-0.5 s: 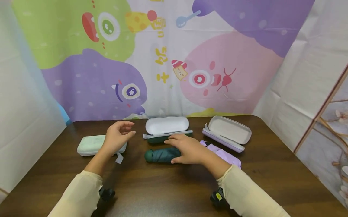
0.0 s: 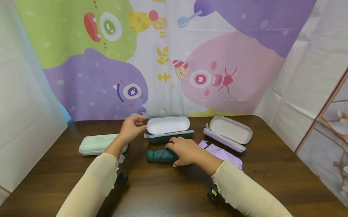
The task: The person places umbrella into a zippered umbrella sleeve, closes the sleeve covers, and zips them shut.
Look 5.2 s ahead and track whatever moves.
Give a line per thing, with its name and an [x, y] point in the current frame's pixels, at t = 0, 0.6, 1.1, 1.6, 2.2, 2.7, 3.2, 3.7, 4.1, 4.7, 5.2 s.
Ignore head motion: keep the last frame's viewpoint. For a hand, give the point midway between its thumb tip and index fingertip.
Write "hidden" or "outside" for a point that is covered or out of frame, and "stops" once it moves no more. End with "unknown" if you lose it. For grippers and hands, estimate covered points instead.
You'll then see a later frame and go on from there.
dark green folded umbrella: [167, 156] [167, 155] [167, 156] [173, 156] [174, 139] stops
left hand: [146, 121] [148, 120] [151, 122] [151, 121] [152, 120] [153, 119] [152, 119] [152, 119] [153, 120] [153, 122] [156, 129]
right hand: [168, 154] [166, 153] [167, 154] [175, 152] [174, 137] [171, 137] [169, 138] [171, 136] [175, 131] [184, 121] [186, 128]

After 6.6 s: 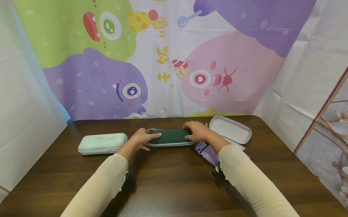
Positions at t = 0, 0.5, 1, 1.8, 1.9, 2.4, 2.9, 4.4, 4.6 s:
dark green zippered case: [171, 137] [172, 135] [170, 131] [162, 129] [162, 128] [163, 125] [162, 125] [165, 134] [166, 134]
left hand: [154, 132] [158, 128] [159, 121] [149, 113] [149, 112] [152, 111] [155, 116] [159, 122] [159, 122]
right hand: [182, 132] [184, 130] [183, 125] [174, 133] [173, 134] [170, 134] [169, 133] [175, 122] [176, 124]

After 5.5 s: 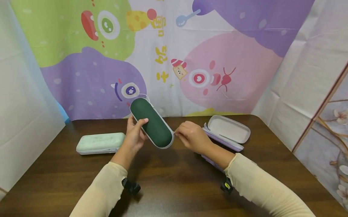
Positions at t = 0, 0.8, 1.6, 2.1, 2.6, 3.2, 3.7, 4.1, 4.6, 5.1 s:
dark green zippered case: [152, 123] [151, 124] [153, 123] [154, 126] [154, 125] [160, 122] [165, 118] [170, 120] [174, 132] [173, 140]
left hand: [143, 115] [140, 114] [140, 113] [138, 115] [137, 118] [139, 117] [144, 117] [153, 120] [167, 132] [165, 129]
right hand: [174, 133] [174, 140] [179, 134] [180, 135] [177, 138] [176, 134] [186, 123] [193, 115] [189, 114] [182, 118]

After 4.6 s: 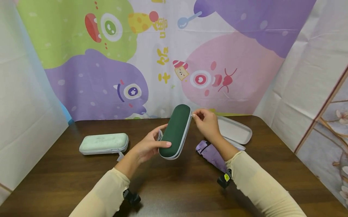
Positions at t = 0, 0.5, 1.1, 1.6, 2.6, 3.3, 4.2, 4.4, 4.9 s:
dark green zippered case: [176, 132] [175, 141] [171, 141] [163, 133] [153, 126] [152, 125] [155, 125] stops
left hand: [169, 132] [167, 130] [162, 125] [152, 120] [142, 118] [139, 119] [142, 122] [142, 120] [143, 119]
right hand: [191, 115] [184, 119] [179, 125] [178, 132] [178, 137] [172, 139] [169, 138] [170, 138] [177, 123]

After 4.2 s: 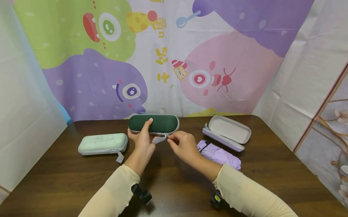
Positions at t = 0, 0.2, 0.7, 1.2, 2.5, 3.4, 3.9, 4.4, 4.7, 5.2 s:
dark green zippered case: [154, 125] [154, 124] [155, 124] [160, 123] [159, 138] stops
left hand: [141, 122] [141, 120] [142, 119] [141, 119] [141, 136] [138, 136] [143, 136] [169, 141] [185, 140] [194, 128]
right hand: [168, 138] [169, 138] [176, 123] [179, 123] [178, 132] [183, 131] [196, 135] [210, 146] [209, 151] [209, 153]

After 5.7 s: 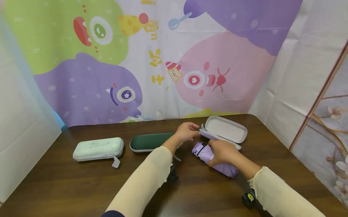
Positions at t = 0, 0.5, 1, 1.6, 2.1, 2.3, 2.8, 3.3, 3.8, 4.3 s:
lilac folded umbrella: [215, 159] [222, 162] [229, 154] [227, 143] [222, 142] stops
left hand: [197, 129] [199, 126] [199, 131] [199, 139] [199, 140] stops
right hand: [207, 155] [213, 156] [219, 148] [218, 138] [214, 138] [213, 139] [213, 141] [214, 142] [221, 143] [223, 140]

